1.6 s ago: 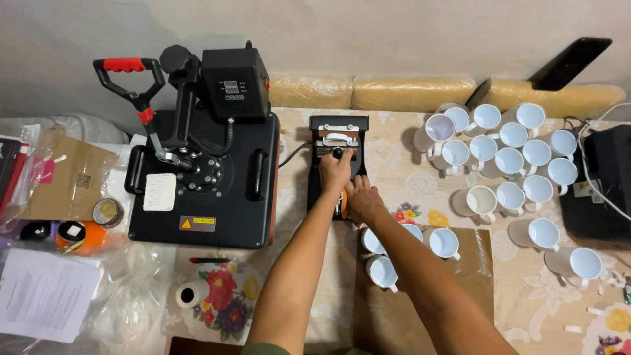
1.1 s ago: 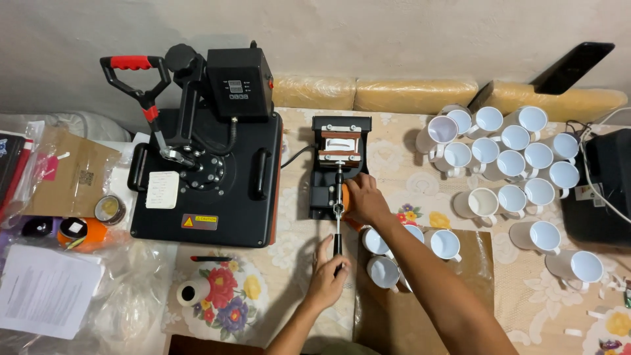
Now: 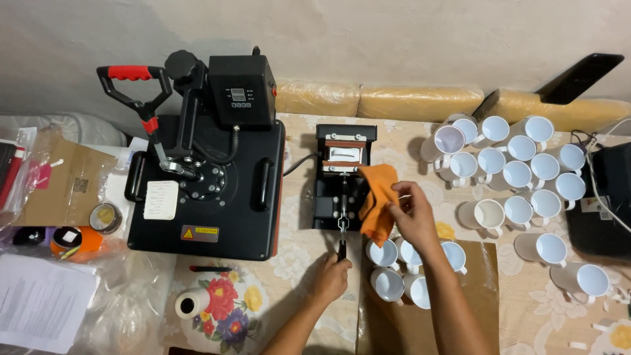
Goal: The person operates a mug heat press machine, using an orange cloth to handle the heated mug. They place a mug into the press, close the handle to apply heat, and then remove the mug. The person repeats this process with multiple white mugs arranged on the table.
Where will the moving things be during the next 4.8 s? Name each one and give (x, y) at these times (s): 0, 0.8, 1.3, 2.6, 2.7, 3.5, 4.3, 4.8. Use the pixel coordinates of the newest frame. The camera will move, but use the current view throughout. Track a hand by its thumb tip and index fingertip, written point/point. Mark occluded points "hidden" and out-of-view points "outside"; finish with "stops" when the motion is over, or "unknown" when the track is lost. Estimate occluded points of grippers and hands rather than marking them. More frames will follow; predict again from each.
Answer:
orange cloth: (378, 202) (347, 155) (406, 193) (460, 319) (469, 327) (450, 304) (489, 325) (487, 314)
white mug: (344, 155) (373, 170) (388, 179) (437, 303) (454, 306) (443, 286) (485, 298) (485, 298)
brown and white wrapping sheets: hidden hidden (384, 170) (398, 252) (382, 252) (379, 297) (353, 311) (360, 306)
left hand: (343, 270)/(351, 267) (348, 277)/(351, 275) (350, 274)/(346, 271) (376, 256)/(379, 261) (364, 255)/(369, 258) (374, 310)/(378, 306) (342, 312)/(346, 312) (351, 308)/(353, 301)
right hand: (391, 203)/(393, 190) (351, 149)/(353, 147) (413, 195)/(414, 188) (458, 315)/(463, 305) (470, 320)/(477, 308) (449, 300)/(452, 290) (486, 315)/(486, 314) (488, 306)/(490, 306)

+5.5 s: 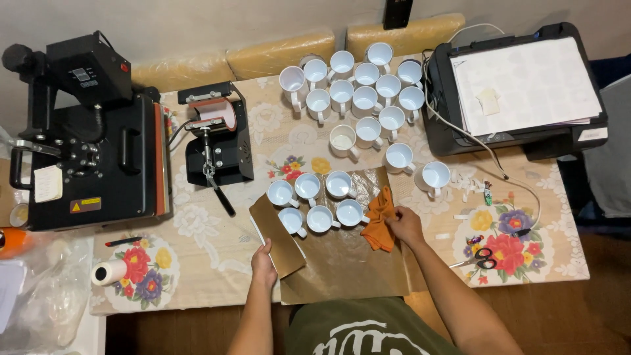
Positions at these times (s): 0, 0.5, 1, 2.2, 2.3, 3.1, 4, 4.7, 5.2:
orange cloth: (380, 221) (373, 200) (376, 193) (388, 232) stops
brown and white wrapping sheets: (277, 235) (277, 232) (278, 229) (241, 232) (237, 233) (245, 230) (255, 207) (226, 203) (221, 205)
white mug: (398, 158) (398, 158) (398, 158) (398, 158) (398, 158) (397, 158) (243, 210) (245, 204) (217, 209)
left hand: (269, 236)/(273, 235) (272, 232)/(273, 231) (269, 230)/(269, 230) (229, 233)/(234, 228) (225, 234)/(230, 229) (231, 234)/(239, 228) (239, 203)/(249, 205) (193, 246)/(231, 203) (224, 205)/(224, 190)
right hand: (387, 220)/(388, 216) (378, 196)/(380, 191) (380, 189)/(383, 186) (364, 223)/(371, 217) (359, 223)/(366, 218) (397, 172)/(410, 161) (261, 201)/(264, 195) (260, 174)/(270, 181) (239, 192)/(245, 183)

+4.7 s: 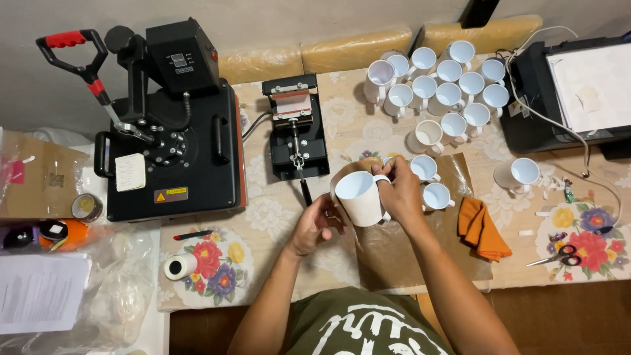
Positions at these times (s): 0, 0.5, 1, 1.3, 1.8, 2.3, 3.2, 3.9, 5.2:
brown and white wrapping sheets: (343, 197) (339, 198) (338, 202) (340, 206) (344, 205) (346, 196) (336, 196) (340, 129) (306, 112)
white mug: (360, 198) (338, 202) (338, 204) (340, 208) (343, 207) (347, 196) (333, 194) (339, 127) (308, 111)
left hand: (327, 239)/(343, 197) (351, 199)/(338, 184) (351, 198)/(339, 183) (353, 211)/(344, 187) (359, 210)/(342, 177) (367, 212)/(344, 170) (235, 89)/(200, 68) (280, 169)/(270, 158) (316, 205)/(304, 194)
right hand: (375, 168)/(384, 175) (357, 186)/(362, 177) (357, 197)/(361, 187) (355, 209)/(365, 193) (362, 208)/(369, 195) (359, 208)/(375, 202) (341, 207)/(351, 207) (345, 137)/(356, 128) (331, 122)/(332, 111)

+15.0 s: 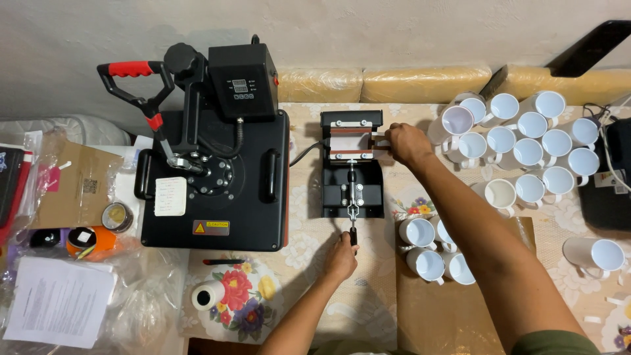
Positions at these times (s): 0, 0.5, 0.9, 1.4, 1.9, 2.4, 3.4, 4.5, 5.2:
brown and white wrapping sheets: (361, 142) (361, 142) (361, 142) (362, 142) (361, 143) (360, 143) (359, 144) (354, 142) (340, 144)
white mug: (364, 142) (364, 142) (364, 142) (365, 142) (364, 143) (363, 143) (362, 144) (357, 142) (342, 144)
right hand: (397, 149)/(392, 143) (394, 153)/(393, 143) (394, 155)/(393, 143) (395, 154)/(392, 143) (396, 152)/(393, 144) (397, 150)/(391, 143) (390, 154)/(389, 144) (376, 150)/(377, 141) (353, 142)/(353, 141)

